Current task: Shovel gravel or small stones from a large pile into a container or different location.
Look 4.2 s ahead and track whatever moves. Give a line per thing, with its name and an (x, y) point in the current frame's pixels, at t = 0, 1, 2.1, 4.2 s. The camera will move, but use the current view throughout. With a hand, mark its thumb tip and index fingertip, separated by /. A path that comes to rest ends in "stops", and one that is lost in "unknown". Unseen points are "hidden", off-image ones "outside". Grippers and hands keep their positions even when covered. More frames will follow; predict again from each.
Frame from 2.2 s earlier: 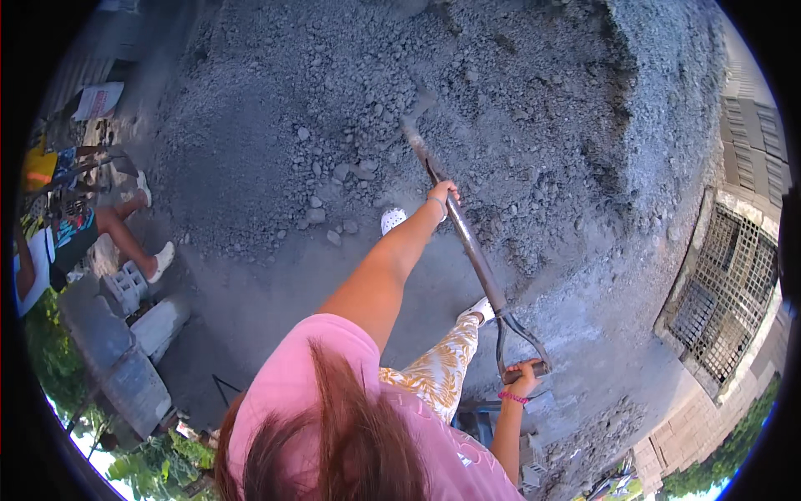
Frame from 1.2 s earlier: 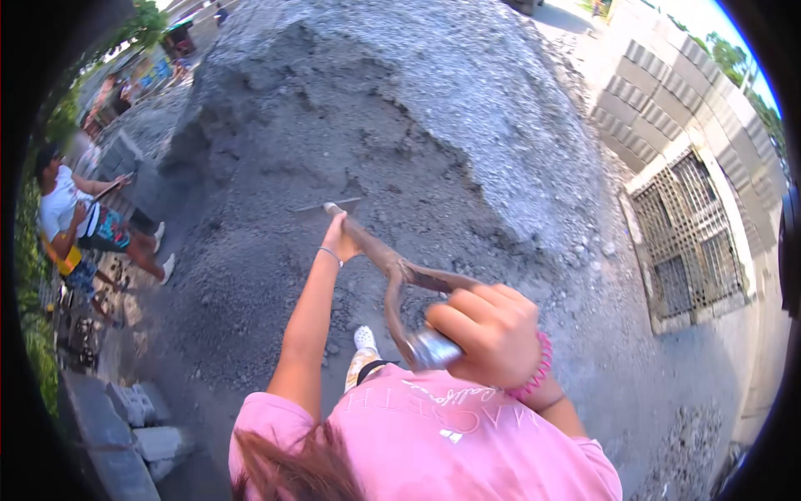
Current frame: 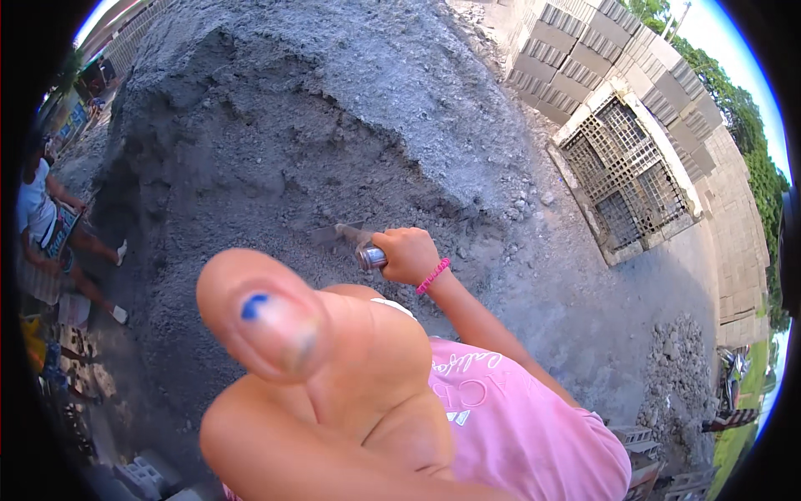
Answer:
metal shovel with D-handle: (355, 238) (356, 233) (357, 229) outside
left hand: outside outside outside (338, 7)/(362, 9)

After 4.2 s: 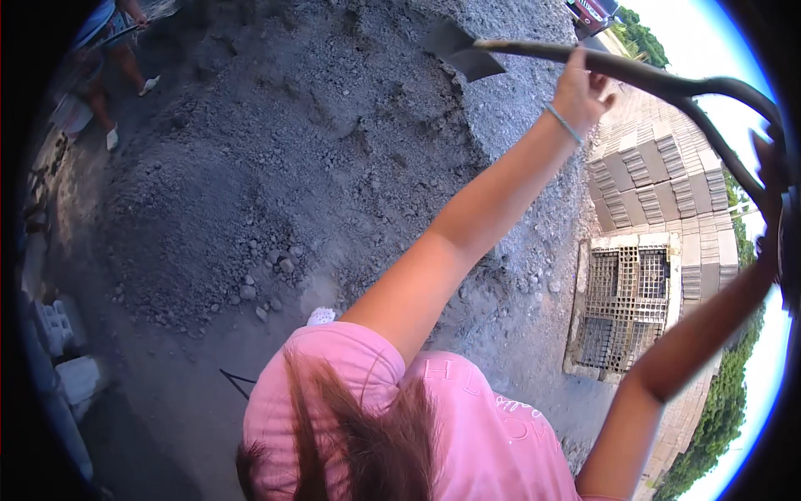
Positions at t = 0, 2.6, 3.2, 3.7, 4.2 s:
metal shovel with D-handle: (607, 65) (469, 177) (395, 264) (572, 161) (481, 2)
left hand: (577, 48)/(590, 68) (474, 145)/(471, 147) (399, 248)/(400, 251) (591, 150)/(599, 164) outside/(475, 2)

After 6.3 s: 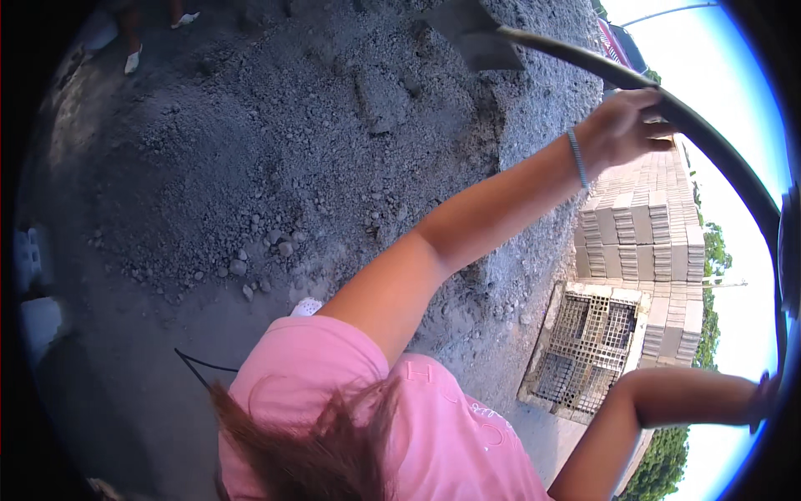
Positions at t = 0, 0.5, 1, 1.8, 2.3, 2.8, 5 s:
metal shovel with D-handle: (638, 85) (449, 96) (409, 172) (398, 231) (652, 281) (653, 118) (605, 101)
left hand: (657, 91)/(667, 105) (463, 118)/(470, 105) (412, 205)/(414, 191) (409, 253)/(413, 246) (675, 363)/(692, 362) (665, 162)/(673, 158) (646, 171)/(655, 169)

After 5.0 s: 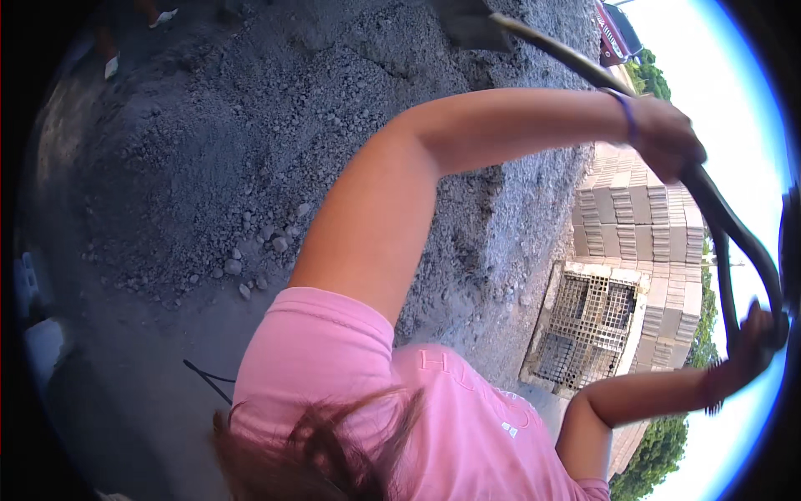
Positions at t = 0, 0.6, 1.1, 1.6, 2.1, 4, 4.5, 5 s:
metal shovel with D-handle: (622, 94) (429, 112) (377, 207) (588, 278) (671, 129) hidden (524, 92) (517, 75)
left hand: (663, 172)/(672, 170) (436, 132)/(439, 126) (394, 231)/(393, 227) (615, 317)/(636, 313) (709, 187)/(719, 181) (739, 310)/(746, 290) (569, 66)/(569, 63) (504, 79)/(505, 76)
right hand: (707, 223)/(710, 224) (452, 233)/(458, 232) (422, 346)/(423, 345) (670, 471)/(693, 465) (768, 285)/(768, 296) unknown

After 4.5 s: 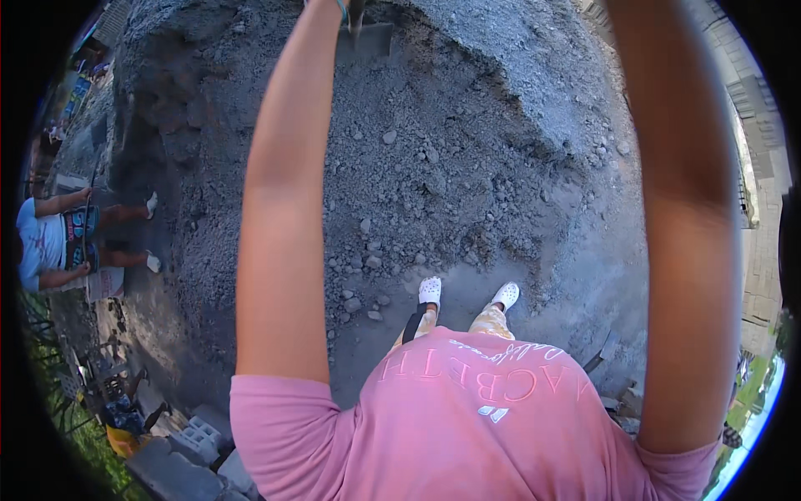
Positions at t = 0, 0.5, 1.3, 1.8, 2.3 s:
metal shovel with D-handle: (357, 18) (335, 15) (440, 189) (490, 19) outside
left hand: outside (358, 13)/(354, 12) (445, 197)/(445, 190) outside unknown
right hand: outside outside (492, 297)/(492, 292) unknown

